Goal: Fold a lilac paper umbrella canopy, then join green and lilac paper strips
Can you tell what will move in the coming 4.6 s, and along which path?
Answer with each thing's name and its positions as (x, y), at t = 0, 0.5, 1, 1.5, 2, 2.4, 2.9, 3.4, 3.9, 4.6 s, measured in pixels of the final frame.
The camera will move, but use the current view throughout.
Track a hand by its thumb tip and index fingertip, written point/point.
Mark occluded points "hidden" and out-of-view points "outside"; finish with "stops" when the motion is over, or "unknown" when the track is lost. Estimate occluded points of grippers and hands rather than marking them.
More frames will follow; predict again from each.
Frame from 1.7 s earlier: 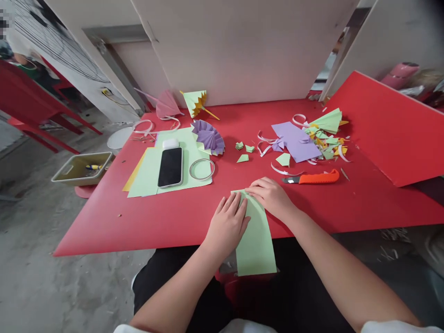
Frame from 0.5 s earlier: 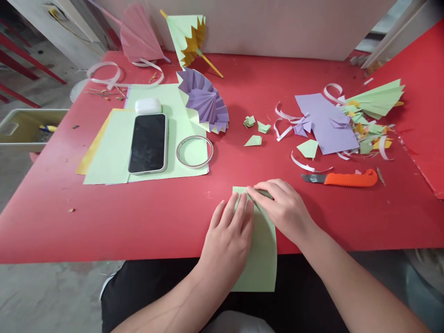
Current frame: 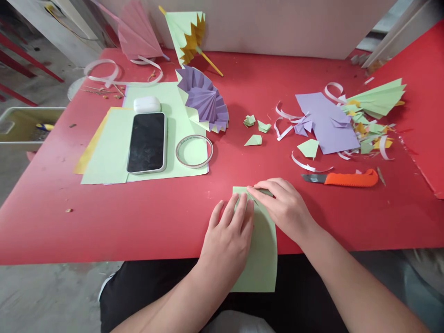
left hand: (245, 225)/(252, 204) (244, 225)/(252, 205) (258, 223)/(255, 200) (265, 222)/(256, 196) stops
right hand: (263, 195)/(248, 188) (268, 188)/(256, 187) (272, 187)/(257, 189) (271, 190)/(252, 189) (274, 189)/(257, 190) (274, 189)/(257, 190) (277, 191)/(255, 189) (276, 191)/(255, 186) (271, 190)/(256, 190) (281, 187)/(265, 190)

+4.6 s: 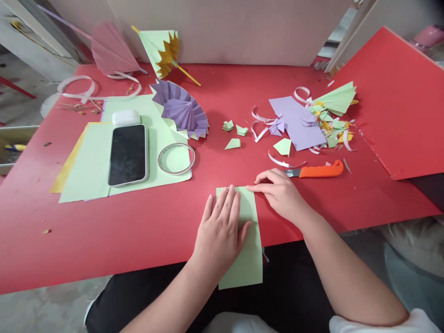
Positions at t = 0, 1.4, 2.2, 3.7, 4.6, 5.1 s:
right hand: (260, 185)/(246, 189) (257, 207)/(245, 195) (259, 200)/(247, 192) (251, 197)/(240, 189) (240, 202)/(234, 189) (240, 203)/(234, 189)

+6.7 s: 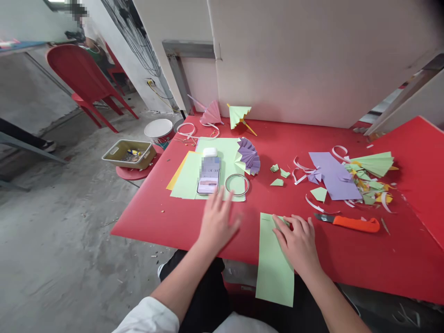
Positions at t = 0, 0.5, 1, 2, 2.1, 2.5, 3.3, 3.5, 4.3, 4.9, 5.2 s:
light green paper strip: (275, 258) (268, 254) stops
left hand: (237, 213)/(232, 193) (243, 210)/(246, 199) (217, 194)/(214, 185) (203, 170)/(209, 166) (204, 171)/(209, 165) (207, 172)/(210, 168) (209, 176)/(216, 176) (209, 177)/(216, 177) (264, 230)/(269, 219) stops
right hand: (277, 229)/(273, 217) (269, 224)/(265, 213) (270, 224)/(265, 212) (270, 225)/(265, 213) (270, 225)/(265, 213) (269, 224)/(265, 213) (270, 224)/(266, 213) (270, 224)/(266, 213) (271, 224)/(267, 214) (272, 222)/(266, 212) (275, 221)/(270, 213)

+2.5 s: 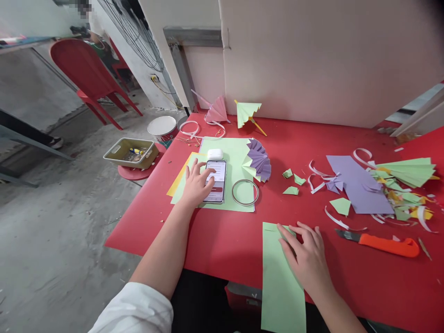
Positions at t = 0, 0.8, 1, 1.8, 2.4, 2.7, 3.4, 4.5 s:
left hand: (212, 177)/(216, 173) (214, 182)/(222, 181) (215, 183)/(222, 183) (278, 248)/(283, 235) (278, 250)/(281, 232) (280, 251)/(280, 233) (269, 239)/(264, 231) (288, 263)/(286, 241)
right hand: (283, 240)/(278, 226) (284, 240)/(278, 226) (284, 240)/(279, 226) (285, 240)/(280, 227) (287, 237)/(279, 225) (289, 237)/(284, 227) (291, 234)/(285, 226) (303, 238)/(291, 232)

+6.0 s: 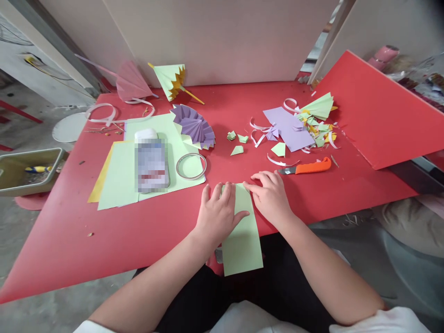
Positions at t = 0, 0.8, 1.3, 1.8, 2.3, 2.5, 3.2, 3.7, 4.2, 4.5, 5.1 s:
light green paper strip: (240, 230) (239, 232) (239, 233) (239, 232) (237, 228) (232, 231) (225, 234) (230, 235) (232, 230) (235, 227) (249, 224)
left hand: (249, 210)/(237, 186) (252, 214)/(241, 187) (257, 220)/(244, 189) (255, 226)/(242, 192) (248, 217)/(235, 187) (240, 205)/(233, 186) (228, 191)/(226, 186) (231, 186)/(230, 187) (228, 186)/(227, 188) (224, 184)/(223, 185) (218, 187)/(219, 188)
right hand: (254, 187)/(242, 185) (253, 193)/(244, 184) (248, 194)/(239, 184) (247, 194)/(240, 184) (251, 185)/(243, 178) (236, 183)/(232, 177) (233, 191)/(232, 186) (236, 190)/(233, 186) (250, 187)/(250, 188) (255, 177)/(250, 175) (253, 180)/(249, 184)

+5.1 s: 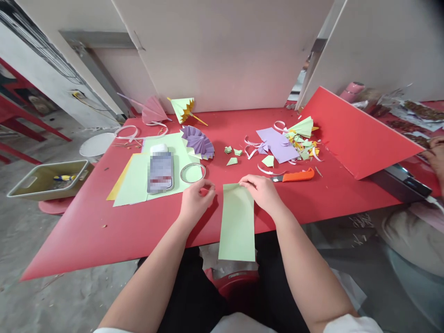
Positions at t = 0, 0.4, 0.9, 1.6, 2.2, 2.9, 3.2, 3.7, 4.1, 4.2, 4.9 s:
light green paper strip: (238, 221) (240, 223) (228, 223) (234, 219) (219, 224) (205, 221) (207, 220) (213, 228) (215, 225) (215, 225) (219, 227)
left hand: (213, 189)/(214, 190) (231, 187)/(233, 188) (221, 184)/(223, 187) (215, 184)/(217, 179) (224, 187)/(221, 166) (227, 190)/(226, 200) (228, 190)/(226, 200) (229, 191)/(225, 200) (231, 190)/(226, 200) (231, 190)/(226, 200) (236, 193)/(224, 204)
right hand: (242, 183)/(239, 187) (237, 184)/(234, 184) (249, 185)/(249, 186) (242, 182)/(239, 184) (232, 184)/(228, 182) (229, 185)/(229, 189) (230, 185)/(230, 190) (231, 183)/(232, 191) stops

